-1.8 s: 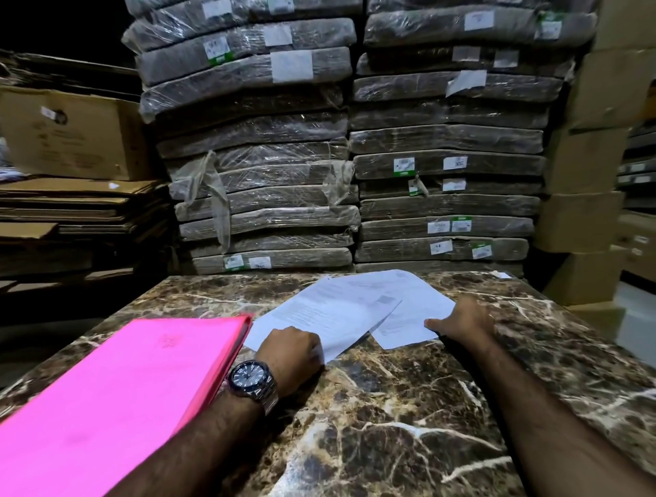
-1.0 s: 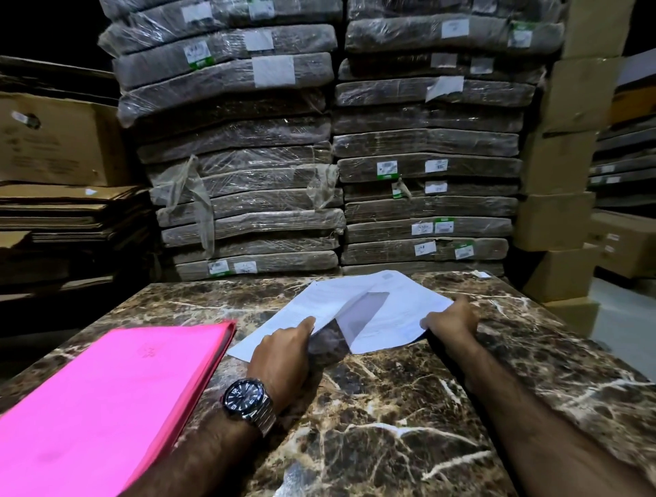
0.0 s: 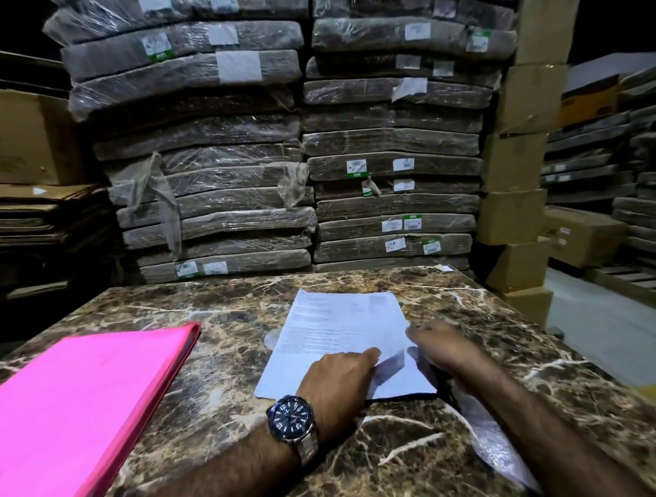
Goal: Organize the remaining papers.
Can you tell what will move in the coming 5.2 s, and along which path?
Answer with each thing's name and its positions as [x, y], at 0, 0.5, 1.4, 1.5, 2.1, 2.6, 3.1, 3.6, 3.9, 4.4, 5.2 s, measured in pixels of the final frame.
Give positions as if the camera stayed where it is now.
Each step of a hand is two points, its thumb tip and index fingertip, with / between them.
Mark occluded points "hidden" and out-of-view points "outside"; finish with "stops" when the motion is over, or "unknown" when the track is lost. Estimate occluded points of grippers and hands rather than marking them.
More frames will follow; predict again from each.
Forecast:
stack of white printed papers: [343, 336] [343, 334] [335, 340] [337, 344] [341, 351] [350, 354] [351, 354] [350, 356] [348, 359] [344, 357] [341, 360]
left hand: [366, 377]/[373, 359] [402, 375]/[386, 359] [281, 336]/[287, 340] [282, 338]/[291, 342] [285, 332]/[290, 339] [287, 335]/[282, 349] [297, 346]/[303, 340] [309, 341]/[299, 333] [304, 353]/[304, 350] [298, 352]/[299, 343] [292, 343]/[296, 326]
right hand: [408, 330]/[410, 349] [382, 343]/[386, 334] [384, 340]/[377, 325] [384, 342]/[377, 327] [385, 343]/[377, 330] [388, 339]/[377, 328] [389, 337]/[377, 329] [387, 341]/[377, 333] [384, 344]/[374, 335] [378, 349]/[370, 337] [378, 338]/[370, 333]

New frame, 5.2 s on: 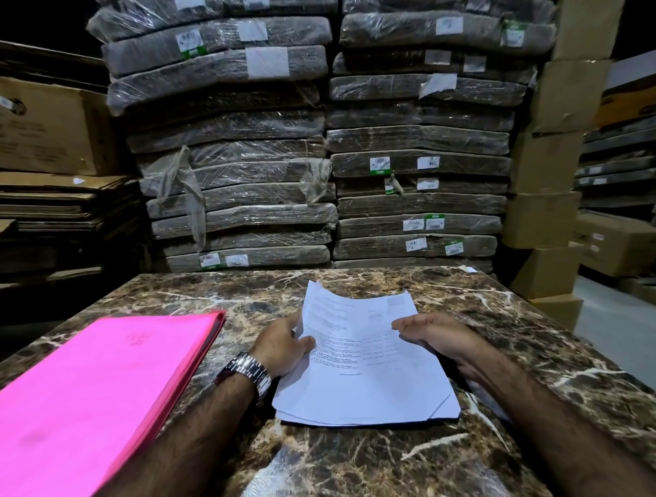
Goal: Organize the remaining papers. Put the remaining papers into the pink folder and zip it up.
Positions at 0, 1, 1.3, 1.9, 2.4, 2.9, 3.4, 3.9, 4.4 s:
stack of white printed papers: [362, 355] [364, 356] [364, 358] [359, 354] [303, 359] [287, 365] [287, 375] [277, 382] [294, 379]
pink zip folder: [102, 392] [102, 392] [102, 392] [102, 392] [102, 392] [102, 392] [108, 412] stops
left hand: [314, 335]/[318, 319] [307, 329]/[300, 347] [306, 330]/[301, 347] [319, 345]/[321, 337] [262, 352]/[258, 338] [184, 354]/[206, 338] [201, 333]/[211, 323] [175, 345]/[176, 341] [157, 341]/[172, 339]
right hand: [401, 335]/[392, 330] [400, 327]/[396, 333] [417, 336]/[416, 346] [393, 344]/[384, 334] [339, 350]/[330, 336] [323, 359]/[315, 345] [324, 363]/[315, 349] [316, 371]/[305, 355] [331, 363]/[317, 347]

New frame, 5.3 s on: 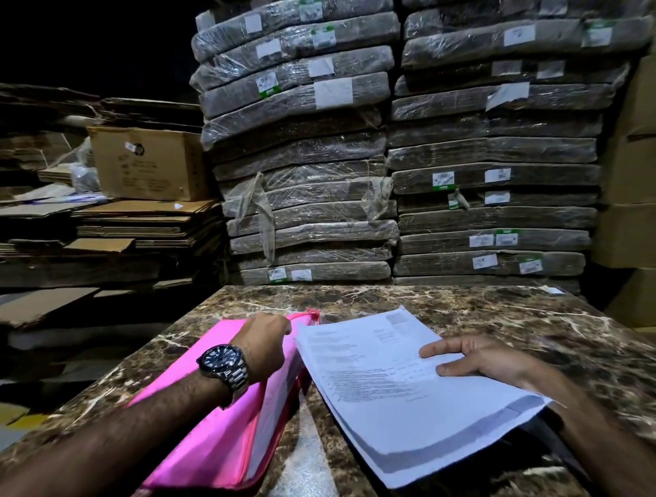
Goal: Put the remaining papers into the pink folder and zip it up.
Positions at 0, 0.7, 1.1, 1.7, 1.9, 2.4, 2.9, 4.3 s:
stack of white printed papers: [395, 387] [379, 389] [373, 400] [369, 391] [367, 388] [364, 383] [354, 387] [315, 421]
pink zip folder: [223, 400] [238, 398] [242, 393] [240, 381] [238, 379] [244, 374] [242, 373] [252, 373]
left hand: [270, 332]/[278, 344] [295, 332]/[303, 335] [306, 369]/[318, 371] [285, 428]/[290, 417] [283, 426]/[281, 424] [277, 413]/[290, 422] [277, 414]/[295, 406] [295, 397]/[328, 392]
right hand: [437, 377]/[419, 359] [411, 378]/[399, 362] [410, 383]/[399, 369] [409, 384]/[398, 371] [409, 380]/[397, 368] [404, 382]/[395, 369] [381, 391]/[375, 378] [307, 408]/[297, 400]

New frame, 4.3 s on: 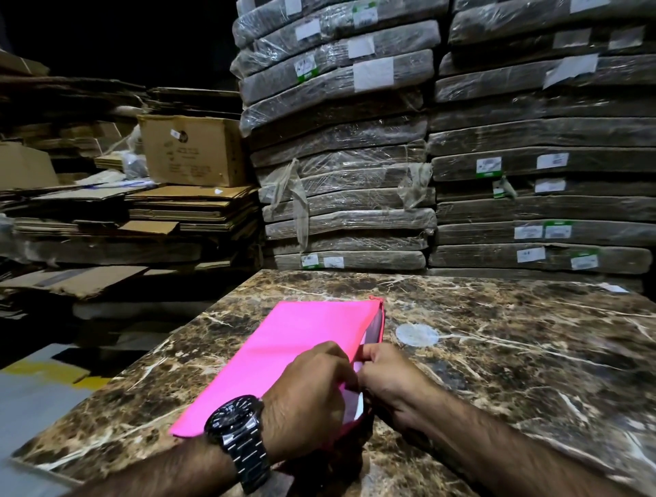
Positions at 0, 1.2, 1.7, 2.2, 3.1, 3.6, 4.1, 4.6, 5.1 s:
pink zip folder: [289, 354] [307, 364] [318, 372] [334, 391] [326, 378] [326, 379] [326, 381] [325, 379] [325, 390]
left hand: [337, 379]/[369, 376] [383, 404]/[355, 408] [417, 417]/[389, 425] [376, 320]/[374, 319] [379, 321]/[374, 319] [379, 319]/[373, 311] [379, 323]/[388, 318] [386, 325]/[391, 311] [386, 326]/[394, 314]
right hand: [346, 391]/[336, 383] [378, 429]/[377, 416] [401, 437]/[405, 422] [421, 426]/[416, 426] [395, 305]/[388, 306] [381, 310]/[387, 308] [397, 311]/[399, 309] [416, 318]/[402, 323] [416, 390]/[419, 396]

